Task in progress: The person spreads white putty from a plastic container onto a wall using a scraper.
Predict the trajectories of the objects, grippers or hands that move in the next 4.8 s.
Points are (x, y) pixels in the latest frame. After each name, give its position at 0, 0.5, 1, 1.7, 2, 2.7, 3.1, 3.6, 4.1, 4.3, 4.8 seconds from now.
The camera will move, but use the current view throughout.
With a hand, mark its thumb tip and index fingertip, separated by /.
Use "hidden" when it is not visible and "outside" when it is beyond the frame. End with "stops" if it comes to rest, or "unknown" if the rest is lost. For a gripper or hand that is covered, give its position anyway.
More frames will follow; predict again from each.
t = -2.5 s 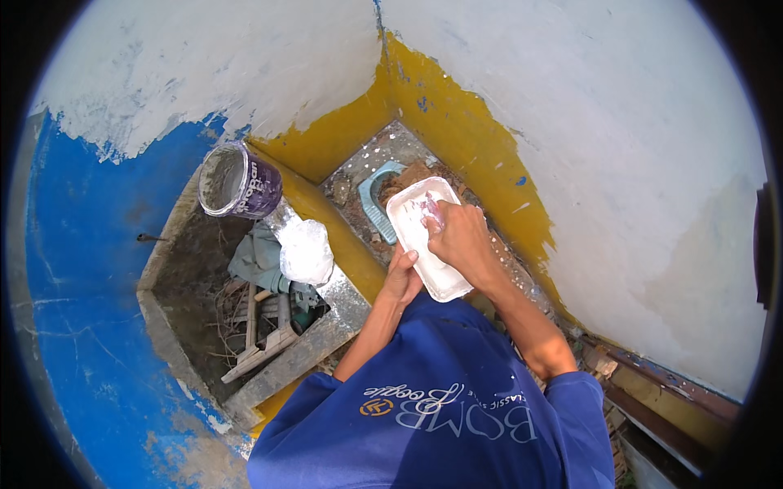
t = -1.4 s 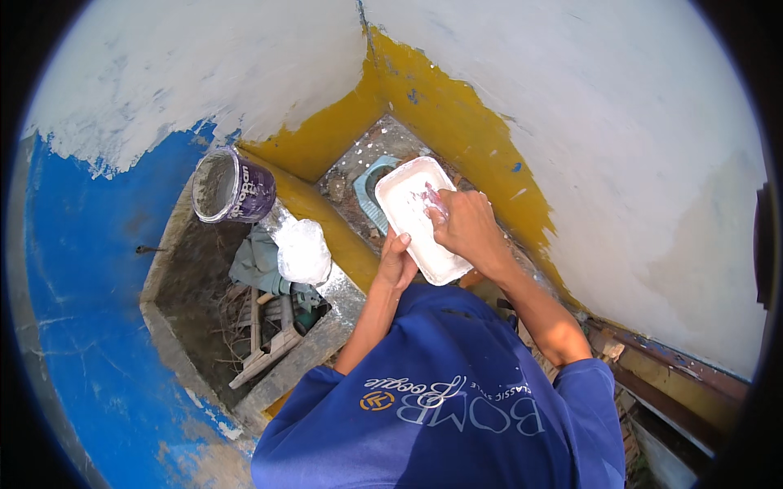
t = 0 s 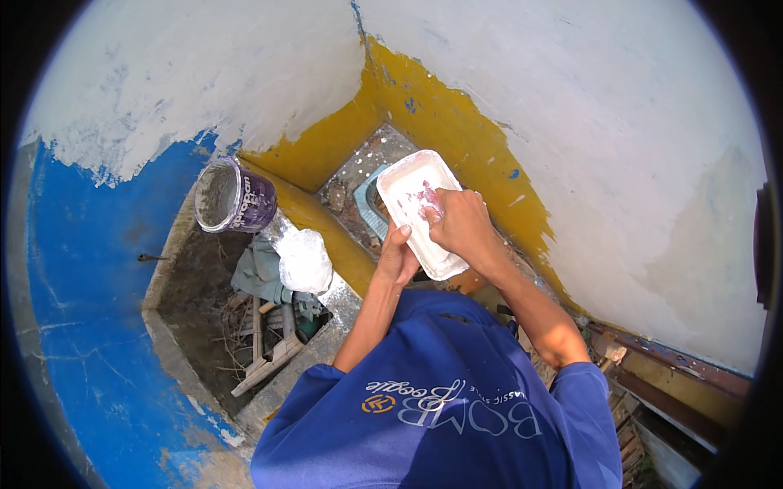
white rectangular plastic container: (423, 216) (425, 221) (428, 223) (424, 219) (423, 222) (419, 223) (424, 228) (421, 229) (413, 226) (411, 228) (418, 233)
red putty scraper: (429, 199) (421, 192) (434, 184) (432, 214) (432, 204) (409, 200) (419, 197) (442, 214) (413, 219) (417, 209) (414, 203)
left hand: (409, 228)/(417, 199) (412, 232)/(415, 200) (411, 234)/(417, 203) (411, 234)/(411, 202) (410, 237)/(412, 205) (405, 239)/(411, 205) (407, 241)/(409, 206) (408, 242)/(404, 207) (401, 241)/(405, 209) (397, 244)/(403, 211) (403, 248)/(409, 214)
right hand: (428, 212)/(440, 210) (423, 204)/(429, 198) (434, 195)/(441, 190) (433, 225)/(439, 223) (432, 216)/(441, 215) (411, 213)/(422, 208) (419, 210)/(429, 206) (446, 222)/(451, 220) (415, 231)/(421, 227) (417, 221)/(429, 219) (414, 215)/(423, 212)

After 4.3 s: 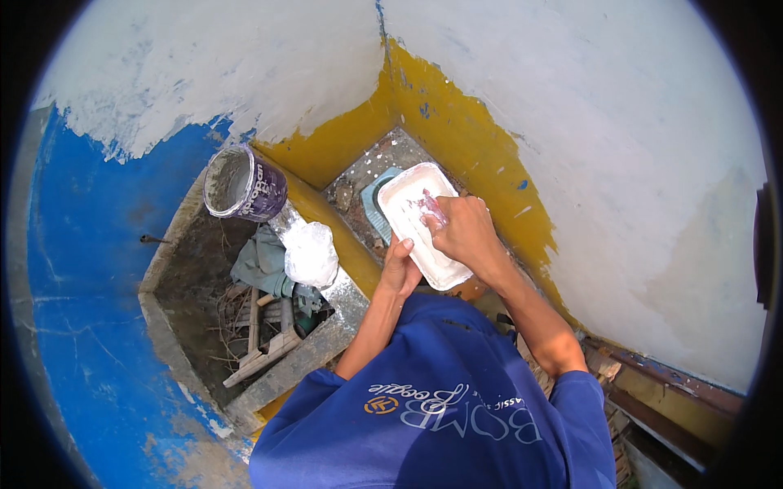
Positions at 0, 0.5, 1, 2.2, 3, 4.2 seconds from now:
white rectangular plastic container: (423, 227) (430, 232) (434, 230) stops
red putty scraper: (432, 208) (429, 202) (449, 196) (429, 206) (450, 186) (436, 198)
right hand: (431, 220)/(443, 218) (428, 213)/(437, 211) (449, 205)/(458, 203) (431, 217)/(440, 212) (454, 197)/(459, 195) (437, 211)/(447, 206)

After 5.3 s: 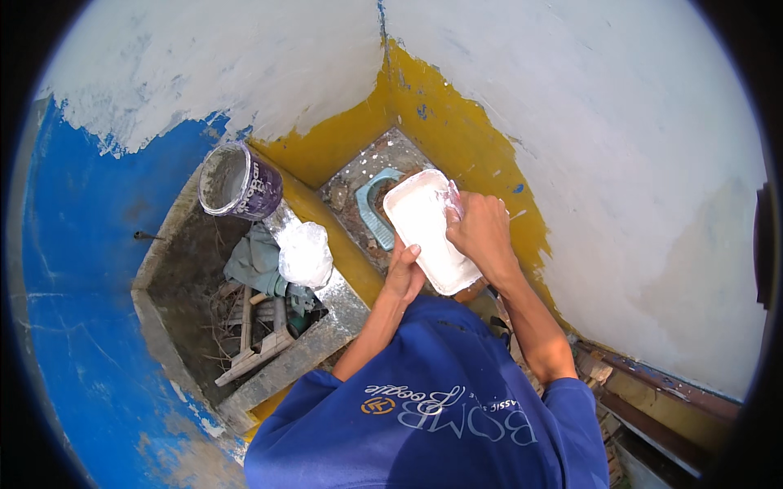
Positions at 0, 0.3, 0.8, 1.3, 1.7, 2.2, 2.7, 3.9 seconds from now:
white rectangular plastic container: (433, 232) (432, 232) (432, 228) (430, 232) (428, 231) (426, 231) (423, 226) (414, 233)
red putty scraper: (453, 202) (451, 199) (446, 200) (443, 206) (441, 207) (443, 203) (436, 205) (420, 210)
left hand: (416, 244)/(420, 215) (419, 247)/(413, 211) (424, 244)/(419, 209) (415, 247)/(410, 213) (412, 245)/(415, 214) (410, 245)/(412, 213) (407, 241)/(410, 209) (400, 249)/(396, 215)
right hand: (453, 213)/(459, 211) (450, 210)/(460, 212) (449, 209)/(455, 211) (440, 218)/(449, 218) (443, 215)/(451, 215) (443, 212)/(452, 212) (435, 216)/(444, 215) (418, 220)/(425, 213)

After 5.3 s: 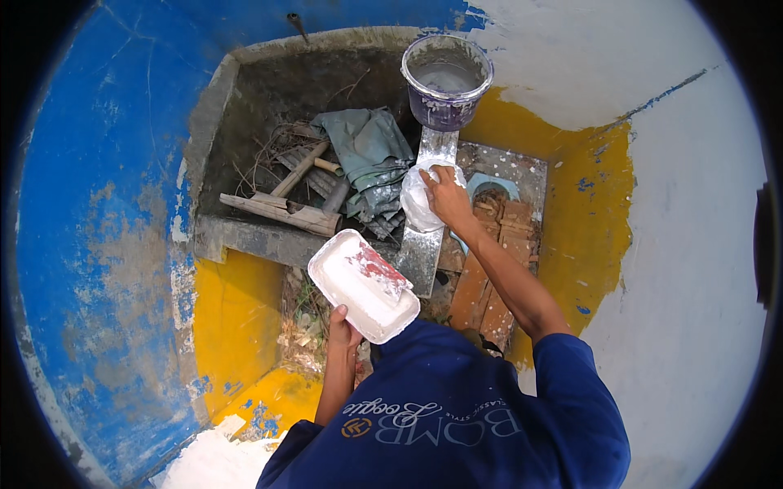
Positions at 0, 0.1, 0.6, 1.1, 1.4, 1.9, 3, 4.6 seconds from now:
white rectangular plastic container: (363, 286) (364, 287) (371, 281) (377, 275) (391, 254) (402, 237) (378, 264) (567, 293)
red putty scraper: (379, 270) (379, 271) (385, 266) (391, 261) (407, 238) (415, 222) (394, 245) (606, 298)
right hand: (430, 191)/(425, 172) (428, 191)/(421, 173) (434, 205)/(420, 192) (440, 202)/(439, 185) (452, 197)/(452, 178) (429, 234)/(434, 204) (434, 209)/(444, 191) (612, 318)/(612, 308)

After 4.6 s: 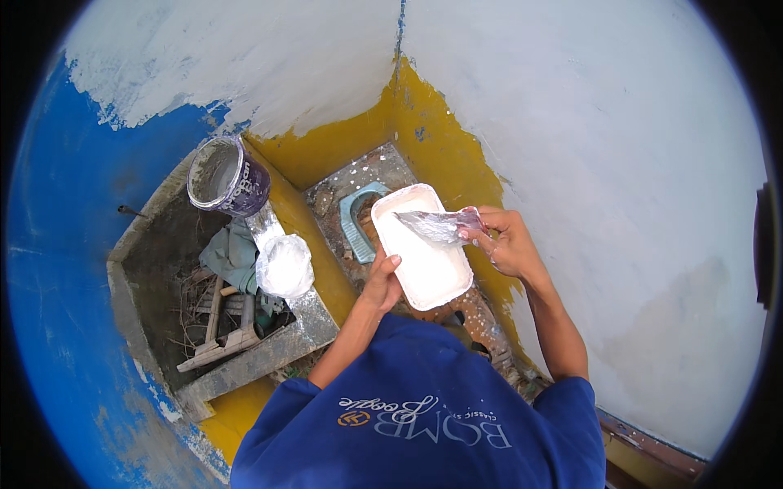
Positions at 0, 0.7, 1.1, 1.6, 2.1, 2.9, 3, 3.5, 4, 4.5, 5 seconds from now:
white rectangular plastic container: (422, 247) (423, 249) (431, 252) (439, 254) (443, 255) (460, 271) (457, 270) (452, 277) (450, 258) (447, 263) (444, 269)
red putty scraper: (443, 225) (477, 263) (476, 270) (497, 265) (501, 256) (504, 294) (501, 295) (520, 264) (495, 286) (489, 293) (510, 254)
left hand: (397, 257)/(402, 228) (389, 243)/(415, 232) (399, 245)/(424, 232) (411, 251)/(429, 233) (414, 237)/(434, 230) (430, 244)/(466, 239) (430, 246)/(466, 243) (425, 250)/(461, 246) (419, 236)/(453, 227) (423, 240)/(458, 233) (419, 242)/(448, 233)
right hand: (467, 233)/(459, 226) (490, 280)/(475, 269) (487, 285)/(473, 276) (514, 281)/(505, 271) (509, 272)/(510, 258) (514, 286)/(522, 278) (510, 289)/(518, 281) (527, 260)/(533, 255) (499, 318)/(499, 296) (490, 319)/(492, 299) (507, 275)/(514, 256)

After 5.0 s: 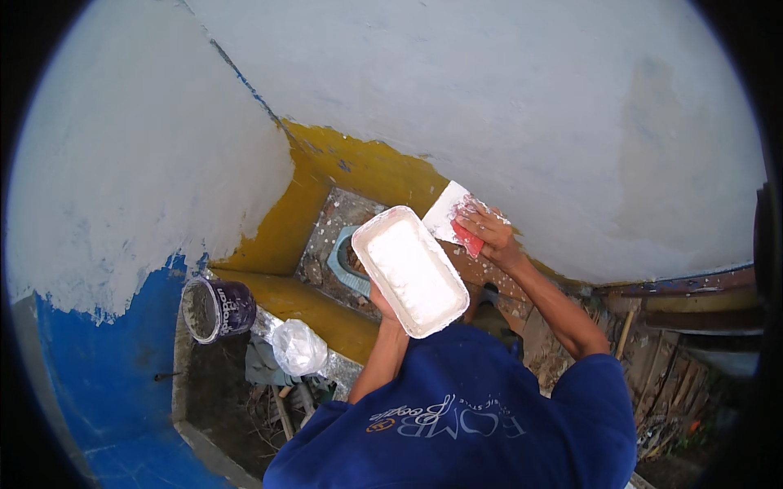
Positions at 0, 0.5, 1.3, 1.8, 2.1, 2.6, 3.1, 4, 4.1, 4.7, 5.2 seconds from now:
white rectangular plastic container: (410, 271) (410, 257) (424, 258) (427, 255) (421, 258) (411, 263) (407, 263) (403, 264) (399, 263) (401, 268) (405, 260)
red putty scraper: (458, 219) (490, 210) (445, 222) (427, 244) (429, 235) (405, 251) (400, 254) (399, 253) (392, 263) (400, 248) (401, 244)
left hand: (373, 265)/(395, 240) (366, 265)/(390, 238) (380, 260)/(406, 230) (381, 264)/(410, 234) (376, 265)/(405, 234) (373, 266)/(396, 236) (367, 267)/(392, 236) (362, 268)/(386, 238) (360, 272)/(382, 241) (366, 270)/(383, 242) (366, 268)/(389, 239)
right hand: (471, 238)/(461, 219) (506, 221)/(504, 211) (456, 233)/(458, 227) (441, 254)/(447, 248) (438, 247)/(438, 233) (417, 261)/(420, 250) (413, 263)/(414, 248) (406, 265)/(408, 251) (401, 271)/(403, 255) (403, 262)/(406, 249) (414, 258)/(406, 242)

